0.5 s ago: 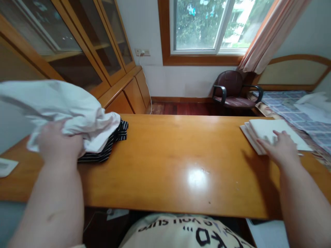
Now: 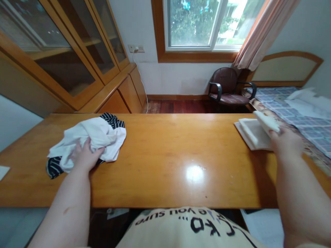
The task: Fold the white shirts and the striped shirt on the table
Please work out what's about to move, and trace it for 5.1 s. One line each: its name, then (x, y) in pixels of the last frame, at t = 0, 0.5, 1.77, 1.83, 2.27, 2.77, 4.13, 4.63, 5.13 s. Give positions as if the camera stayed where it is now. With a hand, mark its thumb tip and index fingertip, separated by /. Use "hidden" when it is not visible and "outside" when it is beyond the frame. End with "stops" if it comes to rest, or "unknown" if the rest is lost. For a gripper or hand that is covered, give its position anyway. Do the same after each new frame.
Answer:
white shirt: (267, 122) hidden (188, 158) (188, 159) (189, 153) (184, 157) (183, 160) (157, 149) (97, 138)
left hand: (105, 145)/(89, 140) (139, 161)/(138, 152) (161, 169)/(163, 163) (162, 170)/(164, 165) (166, 171)/(162, 167) (129, 155)/(130, 156) (124, 156)/(124, 148) (140, 154)/(137, 142) (111, 135)/(107, 128)

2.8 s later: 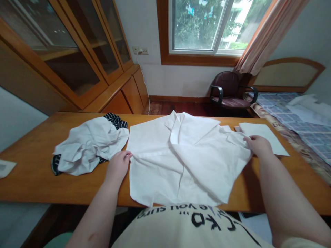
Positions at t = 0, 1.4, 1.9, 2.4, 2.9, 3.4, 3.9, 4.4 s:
white shirt: (185, 158) (185, 161) (160, 150) (102, 138) (101, 142) stops
white shirt: (264, 137) (264, 137) (264, 137) (264, 137) (264, 137) (259, 127) (205, 143) (201, 149)
left hand: (132, 155)/(132, 156) (127, 156)/(127, 148) (143, 155)/(141, 142) (115, 135)/(111, 128) (125, 139)/(123, 133) (131, 142)/(128, 136) (170, 162)/(173, 155) (178, 156)/(182, 148)
right hand: (246, 138)/(248, 139) (233, 149)/(226, 146) (205, 158)/(201, 159) (220, 159)/(218, 160) (244, 147)/(254, 141) (280, 138)/(281, 130) (218, 158)/(219, 155) (207, 169)/(208, 172)

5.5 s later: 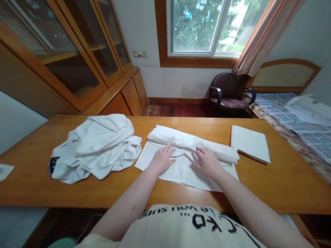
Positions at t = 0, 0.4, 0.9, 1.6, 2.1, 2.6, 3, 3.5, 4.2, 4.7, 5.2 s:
white shirt: (187, 157) (185, 159) (188, 158) (187, 157) (187, 160) (191, 161) (189, 155) (180, 157) (101, 142) (98, 145) (98, 145)
white shirt: (250, 143) (250, 143) (250, 143) (250, 143) (250, 143) (250, 143) (250, 143) (250, 143) (250, 143) (248, 141) (214, 142)
left hand: (174, 158)/(175, 150) (175, 151)/(173, 146) (177, 156)/(175, 151) (195, 156)/(196, 156) (184, 152)/(187, 150) (117, 136)/(122, 130) (180, 173)/(176, 150) (178, 165)/(176, 155) (120, 136)/(115, 131) (118, 135)/(114, 131) (155, 145)/(155, 135)
right hand: (195, 159)/(194, 153) (209, 139)/(207, 140) (212, 149)/(211, 147) (199, 156)/(201, 146) unknown

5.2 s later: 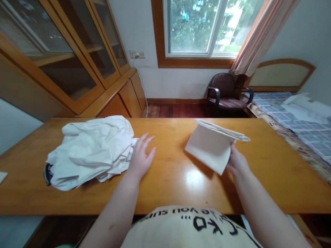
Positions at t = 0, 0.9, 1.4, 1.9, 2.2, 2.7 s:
white shirt: (215, 143) (195, 154) (184, 152) (194, 161) (193, 158) (199, 156)
left hand: (154, 148)/(154, 137) (173, 164)/(177, 154) (165, 151)/(161, 146) (158, 150)/(157, 147) (159, 149)/(159, 147) (147, 146)/(146, 144)
right hand: (229, 141)/(220, 143) (192, 168)/(194, 151) (195, 160)/(193, 161) (231, 147)/(232, 146) (181, 173)/(178, 168) unknown

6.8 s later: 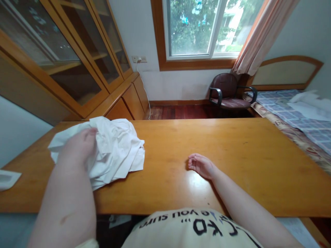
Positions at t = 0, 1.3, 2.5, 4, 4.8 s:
left hand: (96, 130)/(92, 130) (148, 149)/(149, 143) (179, 147)/(168, 135) unknown
right hand: (194, 158)/(191, 158) (192, 160)/(190, 160) (190, 147)/(199, 134) (190, 147)/(198, 136) (197, 144)/(197, 146)

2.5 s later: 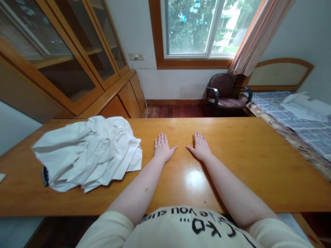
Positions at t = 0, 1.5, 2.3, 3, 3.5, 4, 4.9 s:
white shirt: (90, 152) (90, 152) (90, 152) (94, 148) (84, 140) (124, 157) (134, 156)
right hand: (187, 146)/(195, 133) (186, 146)/(194, 135) (194, 142)/(194, 145) (192, 144)/(194, 147) stops

